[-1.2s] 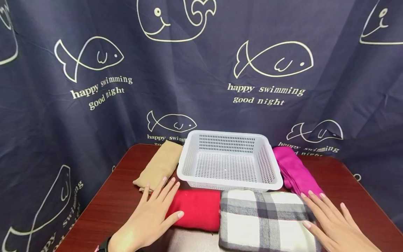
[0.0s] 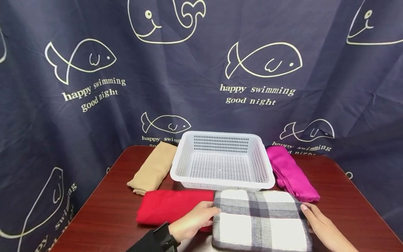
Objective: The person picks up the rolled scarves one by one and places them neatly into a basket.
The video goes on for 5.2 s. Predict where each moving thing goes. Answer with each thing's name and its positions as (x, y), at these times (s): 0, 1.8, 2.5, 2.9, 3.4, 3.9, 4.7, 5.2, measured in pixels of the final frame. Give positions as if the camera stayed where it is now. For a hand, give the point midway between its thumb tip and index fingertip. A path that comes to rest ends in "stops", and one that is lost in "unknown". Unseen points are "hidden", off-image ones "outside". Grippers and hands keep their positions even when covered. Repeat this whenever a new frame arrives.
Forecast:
grey and white plaid scarf: (260, 220) (261, 225) (224, 177) (220, 152) (219, 141) (217, 146) (218, 153) (218, 159)
left hand: (221, 213) (217, 206) (182, 157) (183, 132) (189, 126) (191, 135) (194, 146) (195, 151)
right hand: (302, 207) (308, 211) (278, 162) (267, 139) (259, 131) (249, 139) (245, 149) (242, 152)

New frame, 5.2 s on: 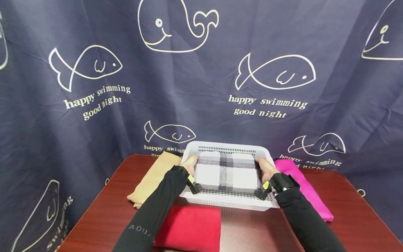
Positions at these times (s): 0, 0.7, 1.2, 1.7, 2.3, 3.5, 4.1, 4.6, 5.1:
grey and white plaid scarf: (226, 172) (225, 198) stops
red scarf: (186, 227) (186, 227) (186, 227) (186, 227) (186, 227) (186, 230) (203, 237) (226, 189) (232, 175)
left hand: (198, 161) (195, 154) (182, 150) (163, 180) (145, 201) (159, 221) (165, 228) (187, 182) (199, 170)
right hand: (251, 165) (257, 160) (263, 152) (256, 178) (239, 224) (208, 227) (230, 229) (257, 185) (256, 172)

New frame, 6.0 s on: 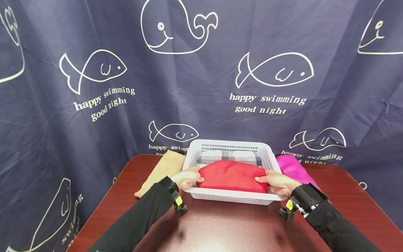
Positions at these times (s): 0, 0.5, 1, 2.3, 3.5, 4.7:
beige scarf: (162, 173) (162, 173) (162, 173) (161, 182) (154, 199) (168, 239)
left hand: (202, 181) (200, 185) (201, 184) (157, 183) (149, 207) (154, 243)
right hand: (251, 179) (251, 186) (256, 189) (276, 168) stops

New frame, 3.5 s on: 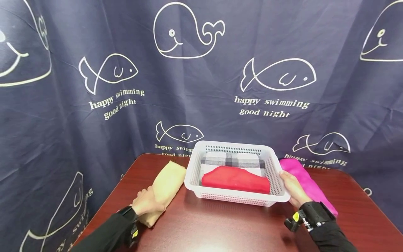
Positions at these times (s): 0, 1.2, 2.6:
beige scarf: (162, 191) (176, 226) (236, 240)
left hand: (154, 203) (160, 237) (220, 243)

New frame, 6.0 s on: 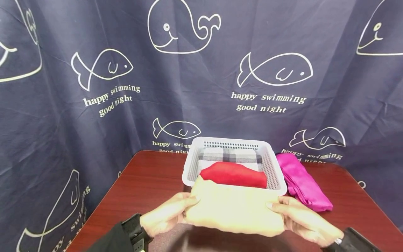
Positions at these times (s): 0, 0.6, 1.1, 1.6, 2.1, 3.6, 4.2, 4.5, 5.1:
beige scarf: (234, 208) (238, 164) (236, 145) (235, 143) (232, 150) stops
magenta scarf: (303, 183) (303, 183) (303, 183) (303, 183) (303, 183) (303, 183) (303, 183) (303, 183) (309, 190)
left hand: (201, 205) (203, 158) (203, 140) (206, 138) (206, 146) (191, 147) (187, 161) (191, 163) (190, 165)
right hand: (266, 209) (268, 163) (263, 144) (259, 140) (254, 146) (275, 143) (316, 155) unknown

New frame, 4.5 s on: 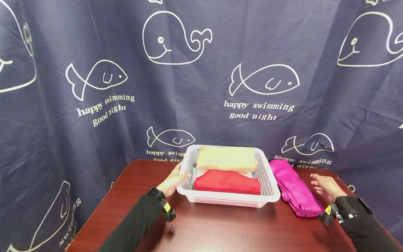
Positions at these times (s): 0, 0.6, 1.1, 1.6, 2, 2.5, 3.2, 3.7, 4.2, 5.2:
magenta scarf: (295, 188) (293, 188) (293, 194) (294, 194) (299, 194) (317, 209) (321, 225) (306, 228) (272, 230) (224, 232)

